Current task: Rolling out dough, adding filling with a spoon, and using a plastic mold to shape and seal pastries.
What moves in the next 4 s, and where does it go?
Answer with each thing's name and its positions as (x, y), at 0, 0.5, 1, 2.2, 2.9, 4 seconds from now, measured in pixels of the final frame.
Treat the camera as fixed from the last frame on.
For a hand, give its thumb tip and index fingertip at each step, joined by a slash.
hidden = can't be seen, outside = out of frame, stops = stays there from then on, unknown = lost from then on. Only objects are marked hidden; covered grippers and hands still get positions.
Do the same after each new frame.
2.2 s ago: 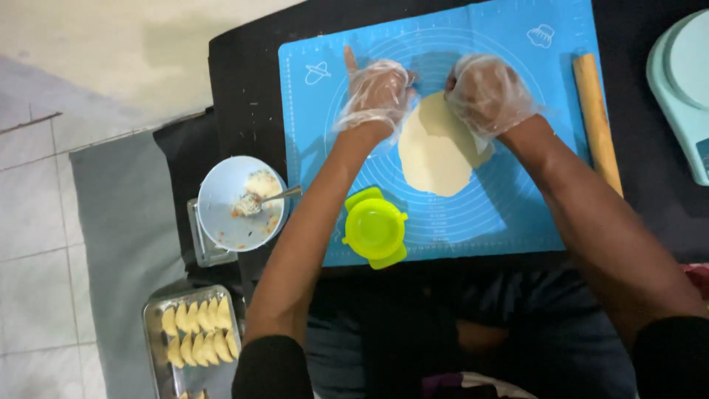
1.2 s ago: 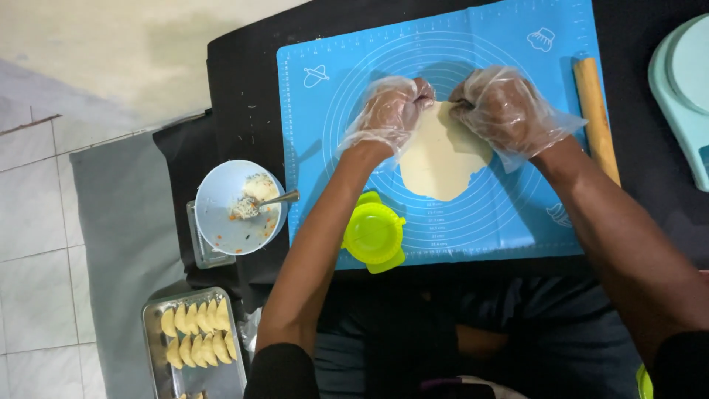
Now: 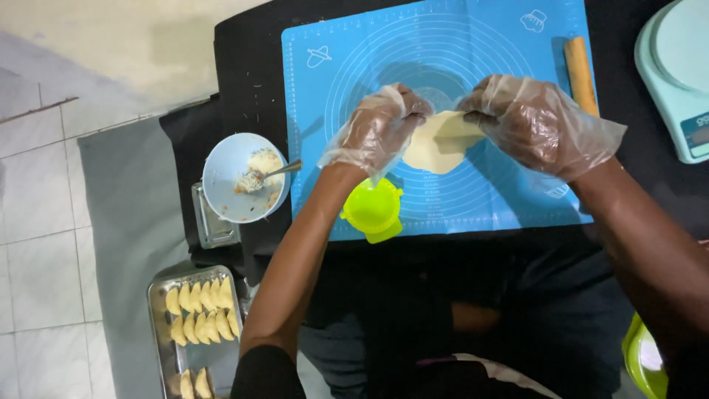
flat round dough sheet: (440, 142) (442, 201) (390, 265) (367, 194) (368, 199) (368, 186)
left hand: (418, 121)/(428, 114) (406, 190)/(417, 185) (355, 267)/(364, 256) (344, 172)/(343, 163) (335, 174)/(337, 168) (354, 200)/(332, 167)
right hand: (477, 119)/(463, 106) (482, 190)/(472, 184) (423, 248)/(412, 239) (362, 161)/(384, 167) (364, 159)/(397, 177) (377, 188)/(373, 145)

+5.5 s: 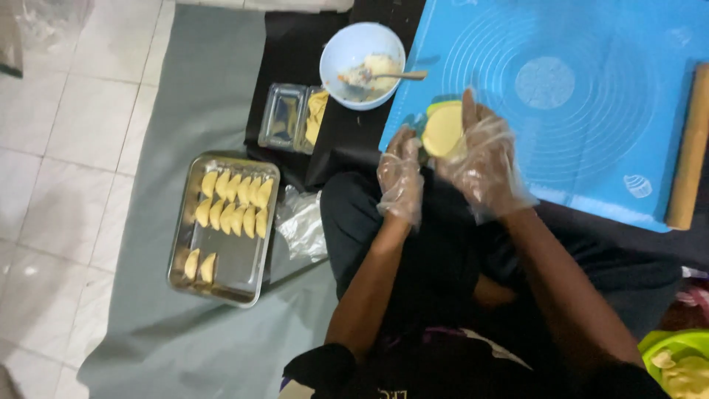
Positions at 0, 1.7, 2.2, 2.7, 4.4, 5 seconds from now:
flat round dough sheet: (444, 131) (463, 149) (457, 148) (461, 154) (455, 163) (457, 150)
lime green plastic pastry mold: (443, 125) (474, 151) (465, 150) (476, 148) (478, 154) (473, 141)
left hand: (414, 140)/(410, 122) (434, 106)/(475, 93) (425, 106)/(466, 93) (431, 108)/(469, 101) (423, 133)/(457, 105) (420, 113)/(454, 94)
right hand: (422, 152)/(470, 88) outside unknown

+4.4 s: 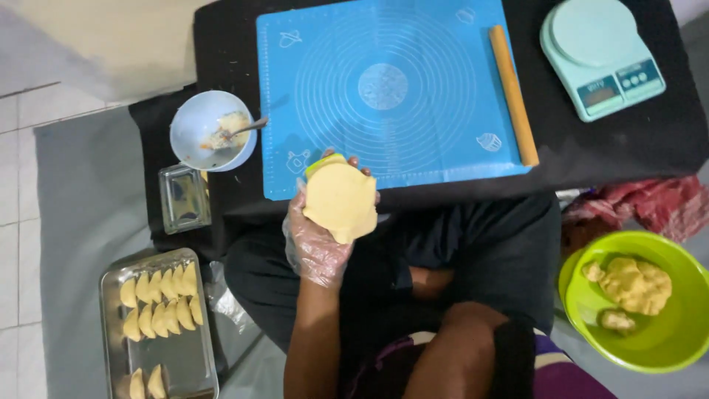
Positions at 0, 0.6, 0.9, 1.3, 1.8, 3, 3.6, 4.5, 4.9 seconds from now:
lime green plastic pastry mold: (338, 194) (328, 185) (329, 188) (339, 189) (340, 193) (352, 192) (333, 192) (326, 192) (318, 197)
left hand: (298, 187)/(326, 153) (284, 172)/(313, 146) (290, 173)/(317, 150) (290, 177)/(326, 150) (293, 164)/(333, 154) (318, 168)/(343, 157) (290, 165)/(324, 153) (283, 167)/(317, 154) (287, 165)/(316, 164)
right hand: outside (349, 257)/(354, 213) (357, 269)/(355, 217) (345, 264)/(343, 198) (344, 271)/(344, 201) (350, 272)/(337, 202) (349, 276)/(343, 214) (349, 270)/(352, 209) (339, 269)/(337, 203)

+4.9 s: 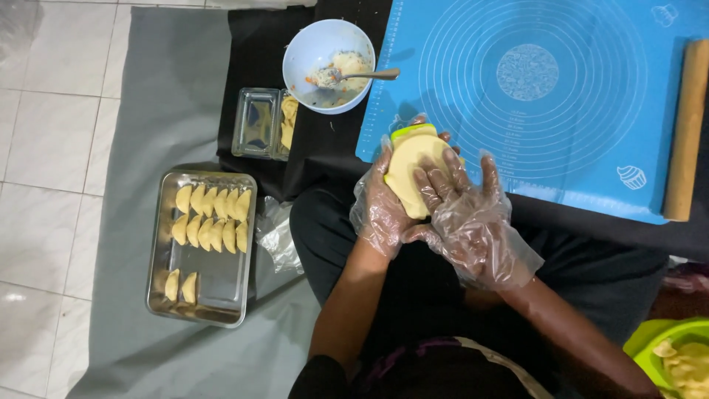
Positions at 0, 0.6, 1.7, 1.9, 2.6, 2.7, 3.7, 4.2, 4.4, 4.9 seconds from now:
flat round dough sheet: (419, 172) (392, 174) (356, 173) (356, 173) (342, 170) (341, 170) (355, 176) stops
lime green plastic pastry mold: (419, 165) (390, 166) (354, 166) (354, 167) (339, 163) (338, 162) (352, 169) stops
metal spoon: (361, 75) (361, 75) (348, 76) (346, 80) (342, 88) (345, 91) (362, 98) (361, 83) (347, 89) (353, 97)
left hand: (398, 120)/(425, 127) (356, 129)/(395, 125) (308, 138)/(355, 125) (313, 142)/(351, 132) (305, 125)/(333, 124) (306, 122)/(335, 122) (316, 140)/(353, 132) (308, 137)/(348, 132) (314, 141)/(333, 122) (314, 142)/(339, 123)
right hand: (402, 243)/(417, 173) (404, 141)/(410, 147) (381, 88)/(394, 101) (374, 82)/(376, 80) (366, 84)/(362, 83) (372, 86)/(367, 88) (378, 90)/(373, 97) (383, 75)/(370, 83) (372, 86)/(372, 82) (376, 88)/(373, 95)

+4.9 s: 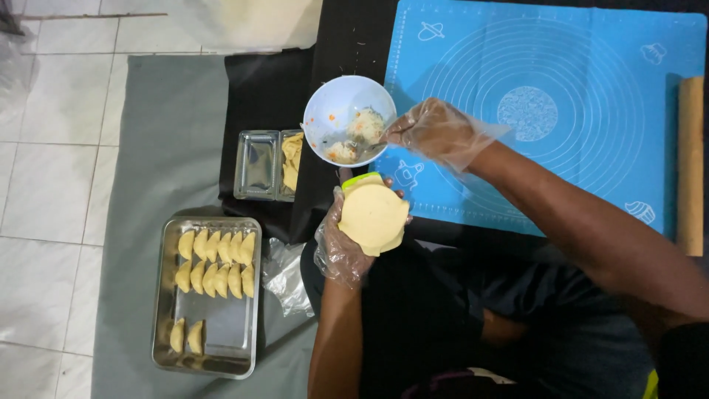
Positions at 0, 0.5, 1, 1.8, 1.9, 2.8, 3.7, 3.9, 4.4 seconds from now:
flat round dough sheet: (373, 217) (373, 217) (374, 212) (380, 212) (378, 212) (378, 209) (376, 201) stops
lime green plastic pastry mold: (371, 211) (371, 211) (372, 205) (378, 204) (376, 204) (376, 202) (374, 193) stops
metal spoon: (373, 145) (378, 139) (376, 124) (376, 130) (371, 132) (372, 132) (377, 108) (382, 125) (396, 186)
left hand: (334, 188)/(357, 168) (336, 186)/(357, 165) (336, 183)/(355, 155) (343, 187)/(355, 158) (340, 188)/(377, 171) (343, 183)/(354, 152) (336, 179)/(375, 161) (333, 174)/(369, 162) (334, 170)/(367, 161)
right hand: (394, 135)/(391, 142) (394, 133)/(392, 135) (384, 118)/(388, 125) (386, 128)/(390, 128) (383, 129)/(395, 126) (387, 129)/(385, 124) (397, 104)/(394, 100) (403, 113)/(398, 109) (433, 194)/(456, 204)

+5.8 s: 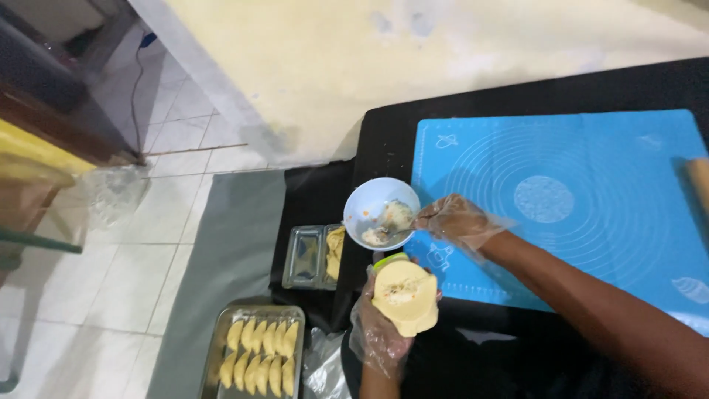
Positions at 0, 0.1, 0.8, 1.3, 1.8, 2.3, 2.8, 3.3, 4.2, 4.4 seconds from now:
flat round dough sheet: (405, 297) (403, 299) (401, 299) (402, 300) (413, 303) (510, 308) (554, 293) (542, 281) (549, 286) (548, 287)
lime green plastic pastry mold: (403, 290) (401, 292) (399, 292) (399, 295) (411, 296) (508, 301) (554, 285) (541, 274) (547, 279) (551, 280)
metal spoon: (403, 229) (403, 229) (420, 275) (412, 250) (401, 225) (410, 229) stops
left hand: (373, 273)/(394, 256) (367, 275)/(381, 253) (364, 273)/(398, 259) (364, 277)/(398, 262) (378, 274)/(401, 256) (462, 263)/(495, 252) (518, 240)/(535, 234) (532, 246)/(524, 233) (573, 283)/(522, 248) (579, 291)/(522, 251)
right hand: (417, 226)/(416, 223) (416, 224)/(415, 222) (455, 277)/(466, 284) (456, 256)/(451, 262) (416, 221)/(418, 211) (543, 261)/(535, 258) (585, 252)/(572, 251) (578, 290)/(573, 253) (558, 245)/(545, 239) (553, 242)/(546, 239)

